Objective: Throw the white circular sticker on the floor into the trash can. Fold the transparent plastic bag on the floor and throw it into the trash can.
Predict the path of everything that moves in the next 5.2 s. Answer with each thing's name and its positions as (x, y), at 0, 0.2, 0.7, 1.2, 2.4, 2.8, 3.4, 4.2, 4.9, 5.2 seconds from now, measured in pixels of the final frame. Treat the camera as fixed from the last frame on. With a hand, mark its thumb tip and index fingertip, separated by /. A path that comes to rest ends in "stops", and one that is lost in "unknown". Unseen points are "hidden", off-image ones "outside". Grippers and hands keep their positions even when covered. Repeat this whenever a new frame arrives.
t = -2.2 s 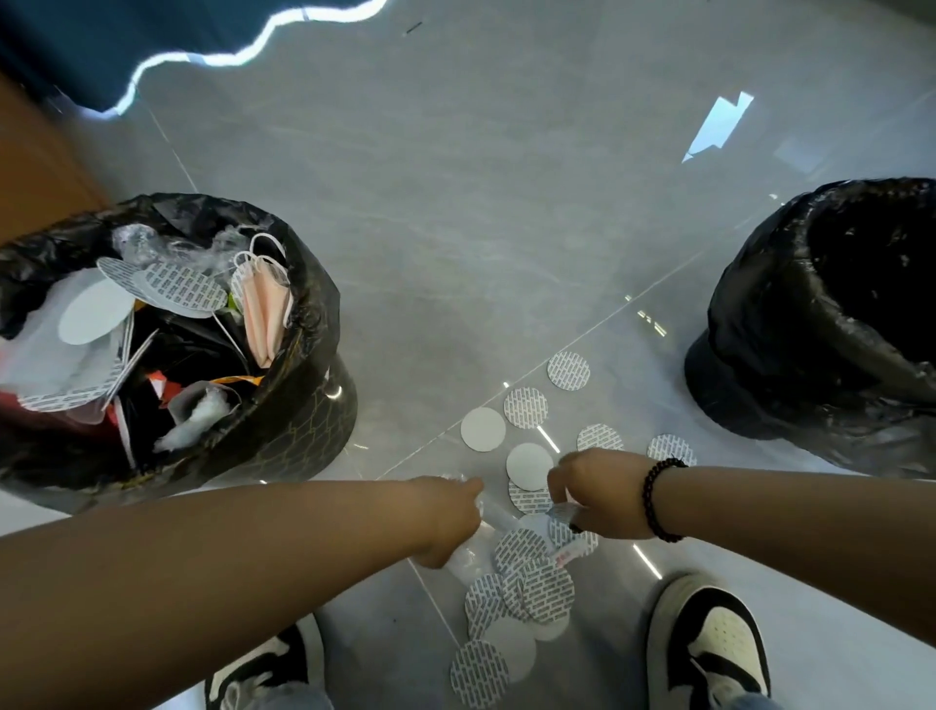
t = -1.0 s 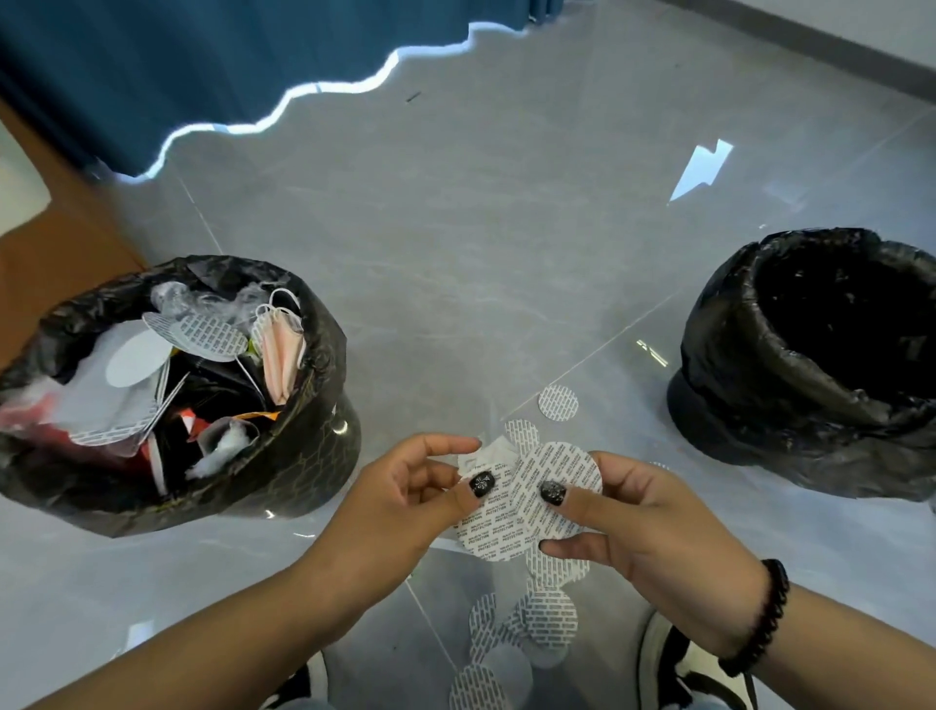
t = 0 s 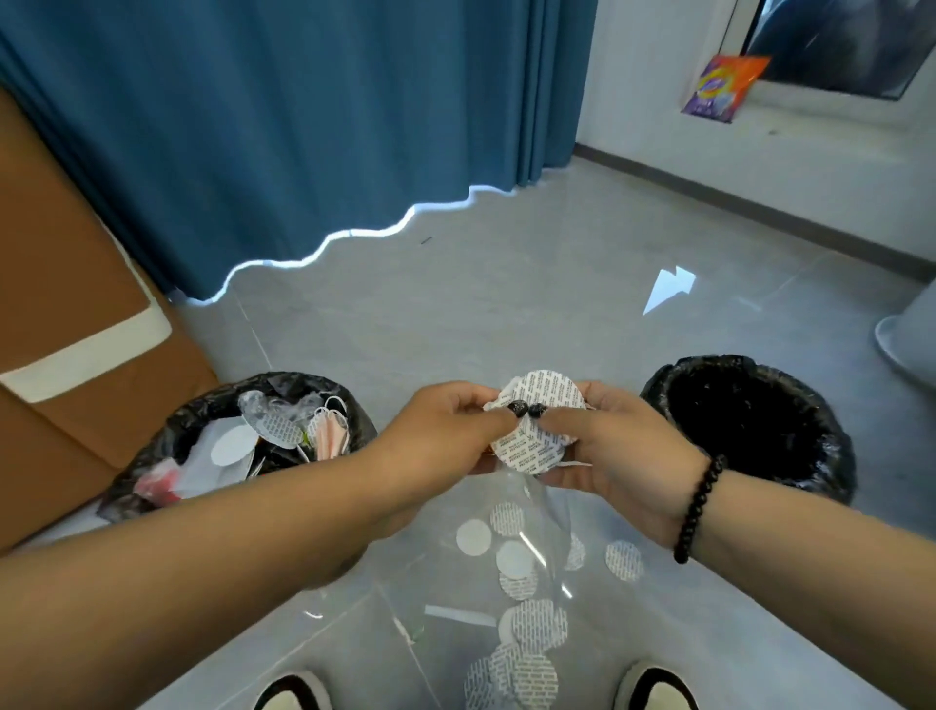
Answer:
bunch of printed white round stickers: (535, 420) (551, 360) (541, 430) (509, 402) (512, 399) (493, 431) (213, 350) (302, 424) (294, 448) hidden
transparent plastic bag: (529, 527) (564, 504) (537, 572) (479, 539) (486, 543) (468, 552) (277, 404) (481, 414) (479, 436) (486, 432)
left hand: (514, 417)/(529, 414) (532, 361)/(558, 368) (524, 441)/(538, 416) (490, 522)/(483, 379) (446, 442)/(471, 404) (470, 439)/(487, 422) (191, 360)/(198, 351) (285, 416)/(286, 413) (288, 468)/(302, 455) (359, 372)/(361, 365)
right hand: (532, 419)/(522, 402) (535, 355)/(533, 340) (545, 441)/(517, 423) (515, 417)/(484, 398) (506, 414)/(489, 381) (492, 438)/(497, 413) (489, 456)/(489, 443) (476, 423)/(473, 409) (469, 440)/(469, 426) (480, 457)/(482, 431)

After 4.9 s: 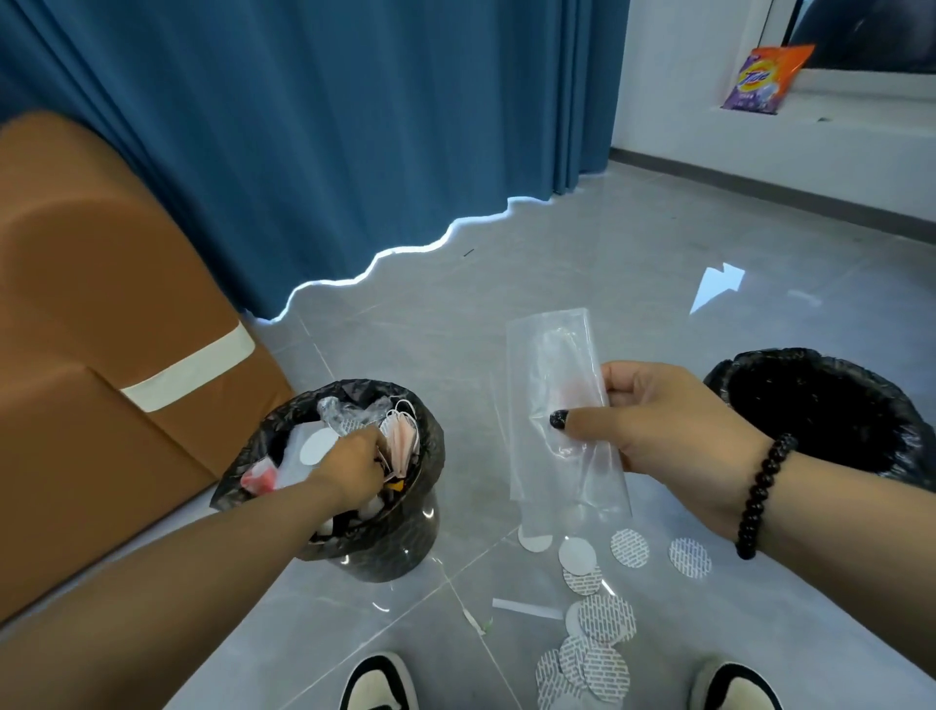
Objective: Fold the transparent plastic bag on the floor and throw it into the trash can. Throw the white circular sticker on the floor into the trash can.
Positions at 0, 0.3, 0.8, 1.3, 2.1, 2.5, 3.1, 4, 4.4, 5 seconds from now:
bunch of printed white round stickers: (373, 447) hidden hidden hidden hidden hidden hidden (376, 413) stops
transparent plastic bag: (563, 422) (569, 416) (564, 425) (548, 435) (537, 430) (542, 441) (375, 430) (380, 453) (382, 461) (361, 472)
bunch of plain and printed round stickers: (579, 562) (579, 562) (579, 562) (579, 562) (579, 562) (579, 562) (579, 562) (573, 556) (579, 573) (596, 632)
left hand: (369, 464)/(379, 453) (445, 370)/(443, 365) (502, 393)/(522, 360) (510, 405)/(519, 402) (492, 385)/(514, 392) (513, 407)/(520, 405) (357, 431)/(360, 421) (402, 454)/(404, 450) (407, 454)/(409, 448) (465, 545)/(477, 545)
right hand: (555, 425)/(552, 413) (566, 439)/(566, 416) (617, 424)/(605, 392) (598, 400)/(583, 400) (578, 408)/(577, 412) (583, 435)/(581, 428) (546, 529)/(524, 494) (560, 574)/(566, 533) (576, 595)/(580, 553) (596, 655)/(583, 608)

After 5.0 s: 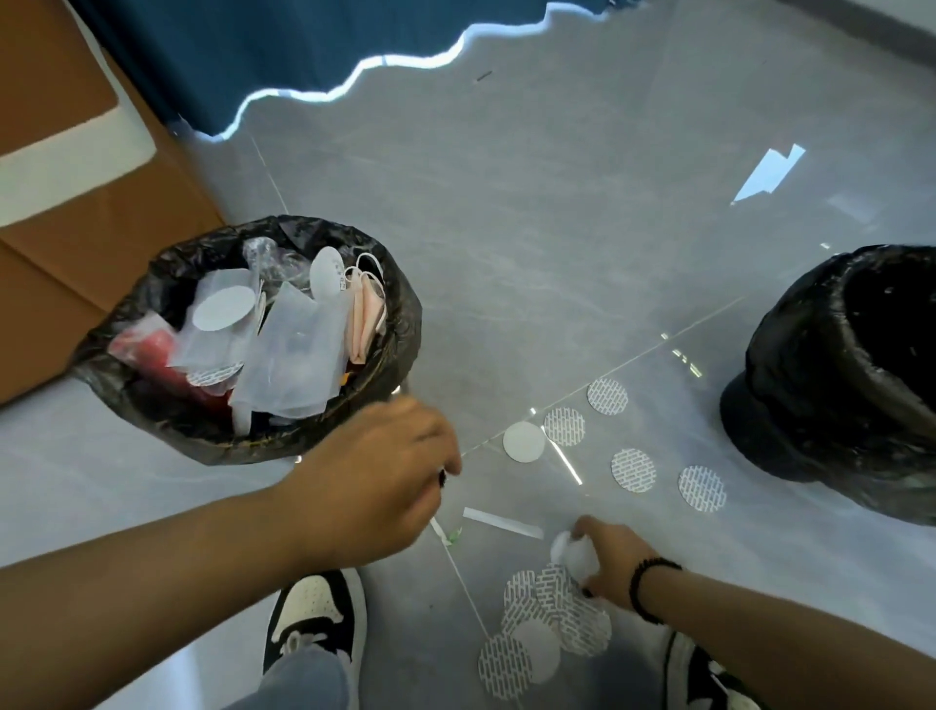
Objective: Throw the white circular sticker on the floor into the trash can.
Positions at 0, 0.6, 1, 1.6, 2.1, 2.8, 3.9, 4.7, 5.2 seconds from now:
thin white strip: (503, 523) (503, 523) (496, 518) (506, 517) (495, 515) (549, 429) (213, 225) (208, 268) hidden
bunch of plain and printed round stickers: (581, 559) (602, 531) (647, 494) (594, 520) (556, 555) (684, 416) (523, 308) (468, 322) (516, 321)
left hand: (436, 478)/(453, 475) (479, 530)/(493, 502) (465, 522)/(467, 500) (475, 552)/(481, 524) (465, 524)/(464, 512) (530, 476)/(534, 461) (183, 235)/(184, 274) (437, 335)/(449, 302) (232, 253)/(213, 242)
right hand: (578, 587)/(570, 533) (595, 530)/(598, 519) (638, 501)/(642, 479) (595, 525)/(600, 516) (557, 558)/(553, 524) (637, 405)/(653, 359) (498, 305)/(527, 270) (461, 305)/(452, 293) (486, 314)/(487, 307)

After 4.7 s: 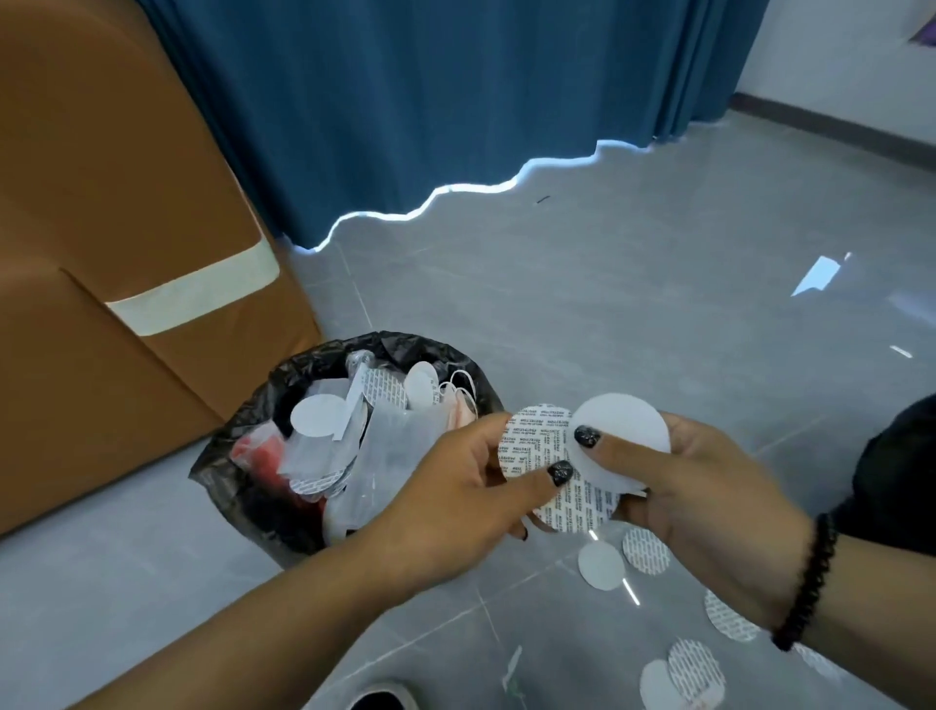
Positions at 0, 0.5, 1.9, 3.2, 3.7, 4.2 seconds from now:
bunch of plain and printed round stickers: (582, 457) (629, 456) hidden (371, 443) stops
left hand: (556, 471)/(565, 437) (353, 374)/(336, 362) (418, 452)/(418, 440) (506, 517)/(505, 514) stops
right hand: (583, 444)/(569, 428) (598, 448)/(595, 438) outside outside/(612, 683) outside/(640, 685) outside

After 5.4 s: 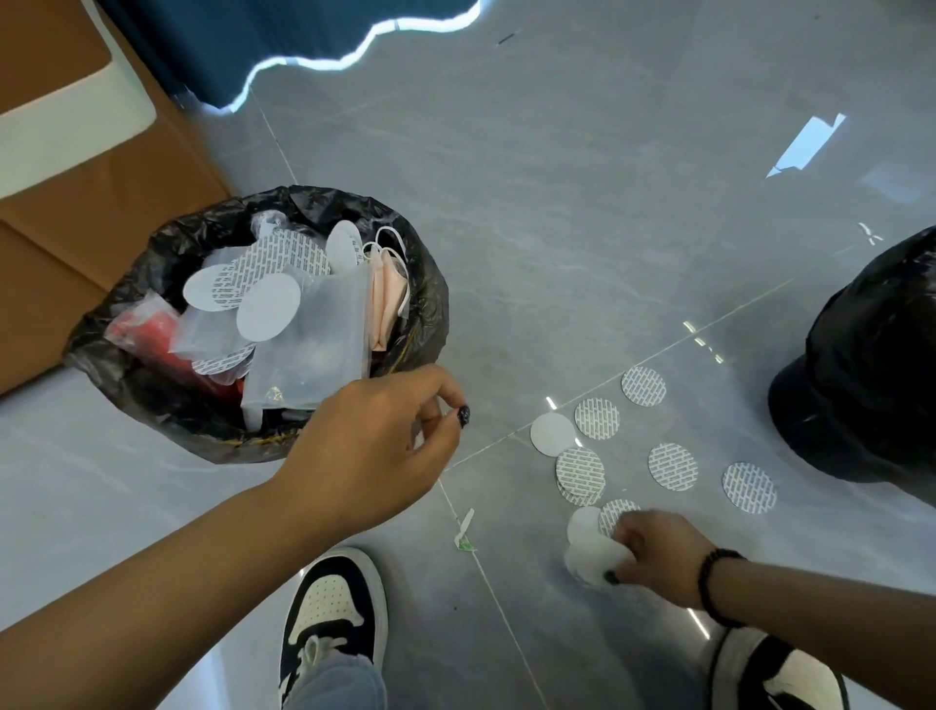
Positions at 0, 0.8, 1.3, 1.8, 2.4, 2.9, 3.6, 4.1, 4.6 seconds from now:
bunch of white round stickers: (597, 556) (319, 273) (257, 276) (265, 273) stops
round stickers with red-lettered label: (607, 520) (607, 520) (593, 540) (589, 540) (604, 474) (591, 477) (615, 432) (602, 424) (562, 467)
small white and green scrap: (464, 531) (464, 531) (464, 531) hidden hidden hidden hidden (547, 521) (277, 337)
plain white round sticker: (553, 433) (553, 433) (553, 433) (553, 433) (553, 433) (553, 433) (552, 452) (551, 498) (310, 299)
left hand: (463, 415)/(470, 405) (308, 269)/(279, 213) (243, 273)/(199, 211) (497, 494)/(518, 468) (490, 523)/(480, 493) (465, 516)/(466, 523) (558, 467)/(539, 429) (559, 504)/(540, 478) (314, 303)/(303, 305)
right hand: (606, 573)/(623, 558) (579, 492)/(580, 446) (597, 563)/(602, 506) (602, 540)/(576, 499) (589, 498)/(593, 457) (582, 494)/(581, 457) (604, 447)/(613, 403) (589, 437)/(607, 378) (555, 466)/(555, 423)

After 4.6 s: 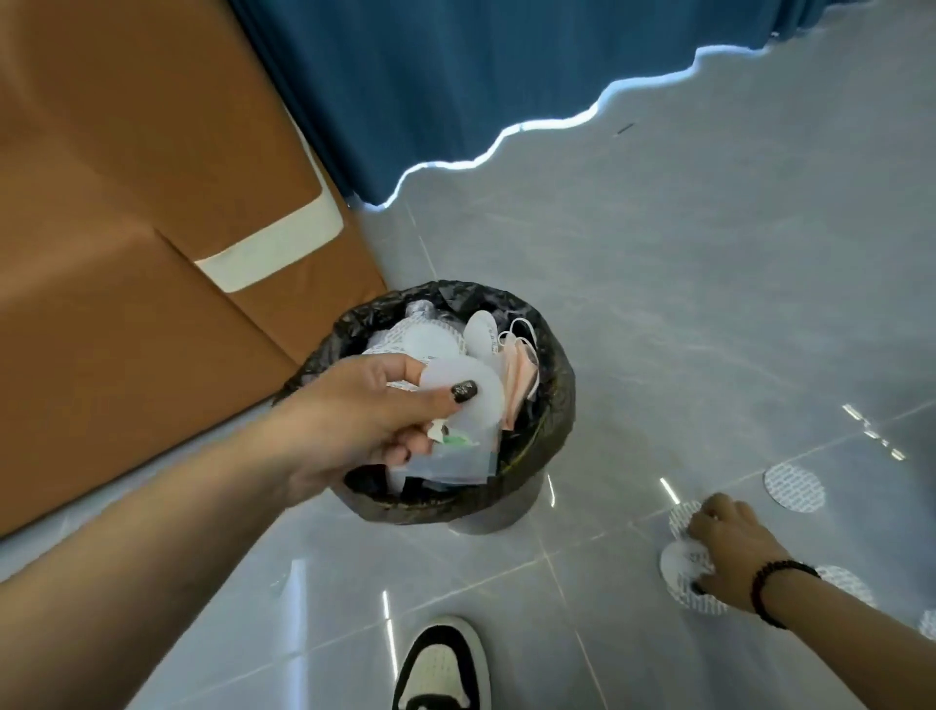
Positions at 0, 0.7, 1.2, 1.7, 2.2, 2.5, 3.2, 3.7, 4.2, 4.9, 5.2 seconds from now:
round stickers with red-lettered label: (690, 572) (658, 472) (447, 370) (426, 379) (448, 382) (448, 382) (448, 382) hidden hidden hidden hidden
plain white round sticker: (462, 392) (379, 398) hidden hidden hidden hidden hidden hidden hidden hidden hidden
printed white round sticker: (794, 487) (794, 487) (794, 487) (794, 487) (794, 487) (794, 487) (794, 487) (810, 490) (778, 514) (826, 623) (802, 606)
printed white round sticker: (687, 518) (687, 518) (687, 518) (687, 518) (687, 518) (658, 538) (786, 546) (818, 584) (892, 577) outside (934, 620)
printed white round sticker: (845, 586) (845, 586) (845, 586) (845, 586) (845, 586) (845, 586) (845, 586) (845, 586) (845, 586) (830, 630) (808, 611)
printed white round sticker: outside outside outside outside outside outside outside outside outside outside (923, 622)
left hand: (467, 397)/(455, 396) (331, 377)/(329, 376) (411, 406)/(420, 378) (362, 393)/(359, 409) (347, 397)/(311, 437) (444, 421)/(403, 453) (809, 476)/(786, 461) (800, 508)/(812, 472) (782, 513)/(763, 491) (829, 628)/(813, 585) (795, 606)/(785, 580)
right hand: (679, 568)/(679, 517) (653, 497)/(668, 478) (450, 380)/(446, 352) (449, 375)/(443, 362) (582, 370)/(595, 342) (648, 559)/(665, 517) (782, 554)/(813, 529) (824, 595)/(832, 582) (874, 590)/(900, 604) outside (912, 628)/(926, 599)

